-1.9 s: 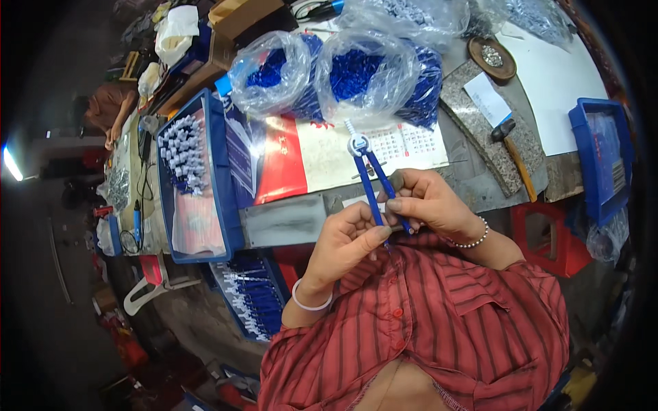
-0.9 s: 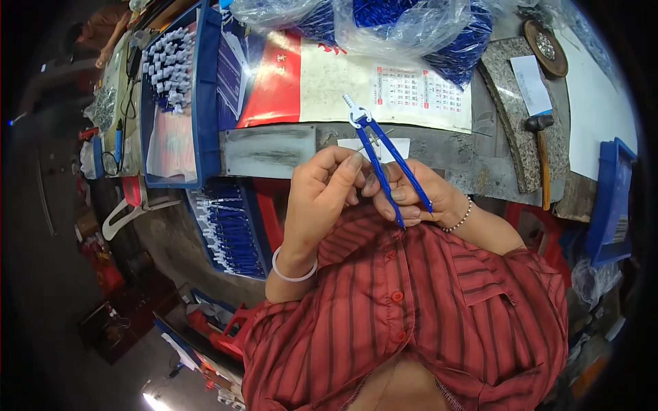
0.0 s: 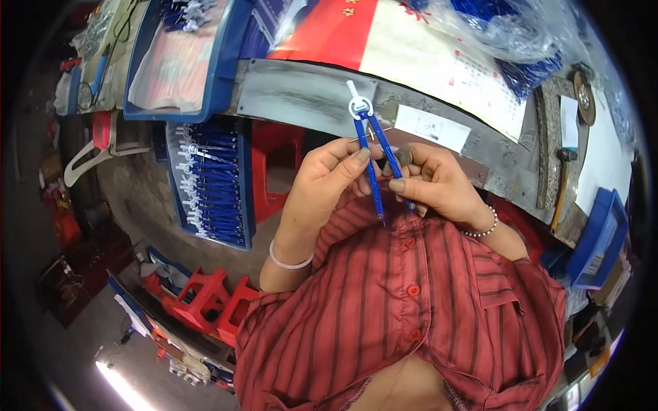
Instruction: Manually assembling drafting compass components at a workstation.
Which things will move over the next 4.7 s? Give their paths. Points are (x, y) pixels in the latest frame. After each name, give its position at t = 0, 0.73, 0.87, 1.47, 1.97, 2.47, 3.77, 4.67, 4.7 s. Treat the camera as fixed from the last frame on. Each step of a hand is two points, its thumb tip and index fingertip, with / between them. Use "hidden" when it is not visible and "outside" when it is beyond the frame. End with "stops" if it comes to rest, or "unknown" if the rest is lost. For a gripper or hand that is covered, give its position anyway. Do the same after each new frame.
blue drafting compass with white head: (374, 147) (296, 214) (277, 222) (152, 218) (160, 229) (185, 203) hidden hidden hidden
left hand: (362, 152)/(375, 152) (286, 216)/(287, 198) (270, 227)/(268, 211) (172, 222)/(167, 213) (164, 222)/(167, 208) (188, 245)/(188, 239) (149, 168)/(147, 158) (194, 3)/outside (192, 5)/outside
right hand: (393, 187)/(392, 178) (309, 219)/(313, 211) (272, 219)/(277, 207) (259, 206)/(260, 200) (171, 215)/(168, 211) (183, 195)/(182, 188) (336, 195)/(337, 176) outside outside

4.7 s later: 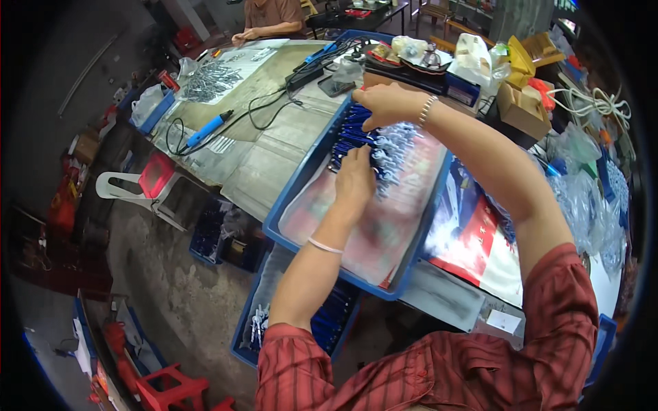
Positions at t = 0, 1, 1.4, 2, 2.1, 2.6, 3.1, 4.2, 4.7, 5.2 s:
bunch of blue compasses: hidden hidden hidden (366, 102) (367, 90) (459, 205) (450, 203) (448, 215) stops
small bunch of blue compasses: hidden hidden hidden hidden hidden hidden hidden hidden (356, 121) (359, 93)
left hand: (368, 166)/(368, 147) (367, 170)/(368, 159) (367, 168)/(368, 157) (366, 166)/(367, 156) (367, 165)/(368, 155) (421, 196)/(425, 182) (454, 229)/(438, 204) (393, 249)/(384, 230) stops
right hand: (370, 127)/(364, 102) (368, 132)/(374, 116) (370, 131)/(367, 113) (367, 121)/(366, 101) (375, 113)/(371, 90) (453, 216)/(458, 201) (446, 212)/(458, 201) (364, 132)/(364, 116) (365, 129)/(366, 118) (371, 112)/(367, 100)

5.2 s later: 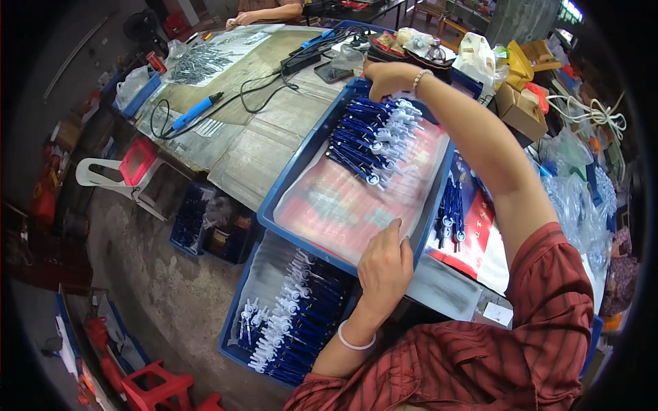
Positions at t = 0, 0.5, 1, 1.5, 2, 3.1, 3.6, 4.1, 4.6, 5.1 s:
small bunch of blue compasses: (374, 79) (486, 209) (468, 225) (481, 231) (474, 236) stops
blue drafting compass with white head: hidden hidden hidden hidden (467, 192) (488, 327) (489, 315) (501, 314) stops
small blue plastic strip: hidden hidden hidden hidden hidden hidden (550, 236) (531, 292) (523, 307) (525, 309)
left hand: (404, 242)/(397, 222) (402, 240)/(397, 221) (456, 293)/(461, 276) (476, 230)/(472, 219) (467, 205)/(455, 183) (489, 331)/(490, 316) (491, 321)/(492, 306) (503, 320)/(503, 304) stops
right hand: (381, 100)/(377, 88) (477, 206)/(473, 197) (468, 211)/(477, 203) (468, 211)/(472, 205) (466, 212)/(468, 209) (531, 228)/(528, 225) (548, 242)/(547, 237) (531, 300)/(526, 292) (525, 310)/(519, 297) (529, 302)/(521, 298)

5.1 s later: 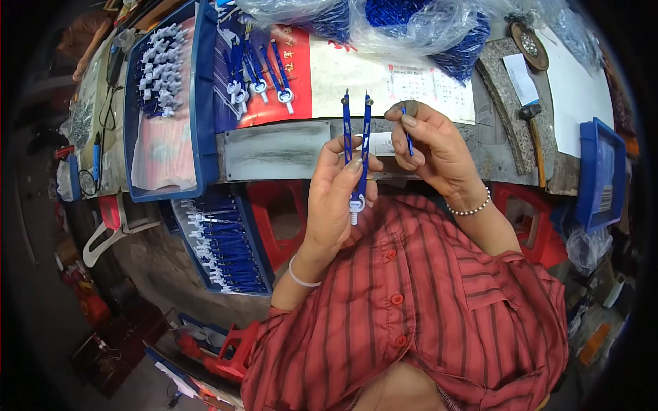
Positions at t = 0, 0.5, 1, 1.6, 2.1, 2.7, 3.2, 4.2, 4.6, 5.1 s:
blue drafting compass with white head: (357, 154) (352, 155) (353, 151) (352, 150) (366, 152) (365, 154) (373, 182) (326, 168) (322, 170) (339, 170)
small blue plastic strip: (407, 130) (395, 140) (377, 162) (386, 150) (383, 150) (376, 144) hidden hidden hidden hidden
left hand: (355, 160)/(358, 142) (353, 161)/(354, 143) (368, 162)/(354, 135) (368, 166)/(352, 138) (376, 176)/(366, 143) (373, 167)/(371, 153) (366, 169)/(392, 187) (315, 162)/(328, 168) (311, 165)/(325, 167) (329, 166)/(344, 164)
right hand: (409, 117)/(388, 115) (392, 141)/(384, 119) (386, 163)/(377, 155) (392, 148)/(381, 143) (402, 131)/(381, 135) (385, 141)/(381, 121) (385, 155)/(375, 155) outside outside outside

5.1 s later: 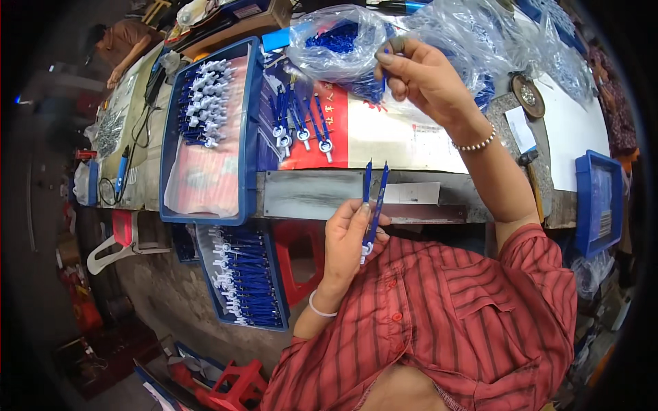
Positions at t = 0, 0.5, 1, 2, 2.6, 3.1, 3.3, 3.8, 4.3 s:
blue drafting compass with white head: (371, 211) (375, 195) (385, 198) (408, 197) (418, 201) (407, 198) (409, 197) (385, 194) (378, 192)
small blue plastic strip: (386, 68) (398, 184) (387, 202) (403, 188) (412, 188) (401, 183) (403, 184) hidden hidden
left hand: (363, 207)/(375, 206) (370, 200)/(375, 193) (379, 208)/(383, 196) (399, 209)/(402, 203) (411, 208)/(417, 208) (399, 205)/(406, 206) (402, 203)/(409, 204) (380, 196)/(382, 207) (381, 197)/(382, 196)
right hand: (387, 59)/(382, 60) (395, 181)/(395, 168) (400, 206)/(393, 192) (402, 194)/(401, 188) (409, 179)/(415, 192) (400, 188)/(401, 193) (400, 178)/(402, 187) (424, 73)/(425, 67) (422, 69)/(429, 68)

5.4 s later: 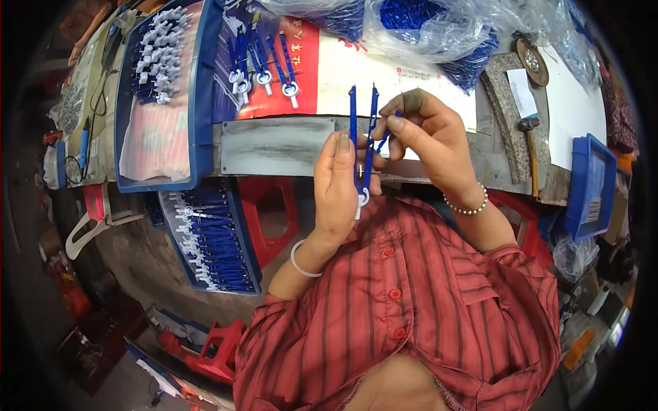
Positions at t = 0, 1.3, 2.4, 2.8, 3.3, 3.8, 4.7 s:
blue drafting compass with white head: (363, 149) (373, 143) (368, 151) (349, 161) (354, 161) (363, 157) (360, 160)
small blue plastic strip: (388, 135) (383, 137) (379, 141) (367, 155) (364, 150) (375, 137) (370, 151)
left hand: (343, 138)/(366, 141) (381, 159)/(377, 150) (376, 165)/(379, 163) (335, 143)/(363, 159) (338, 146)/(360, 170) (368, 158)/(375, 152) (336, 153)/(371, 149)
right hand: (394, 119)/(385, 110) (379, 128)/(380, 136) (380, 146)/(389, 131) (382, 138)/(389, 131) (366, 144)/(371, 132) (372, 141)/(369, 139) (379, 152)/(380, 135)

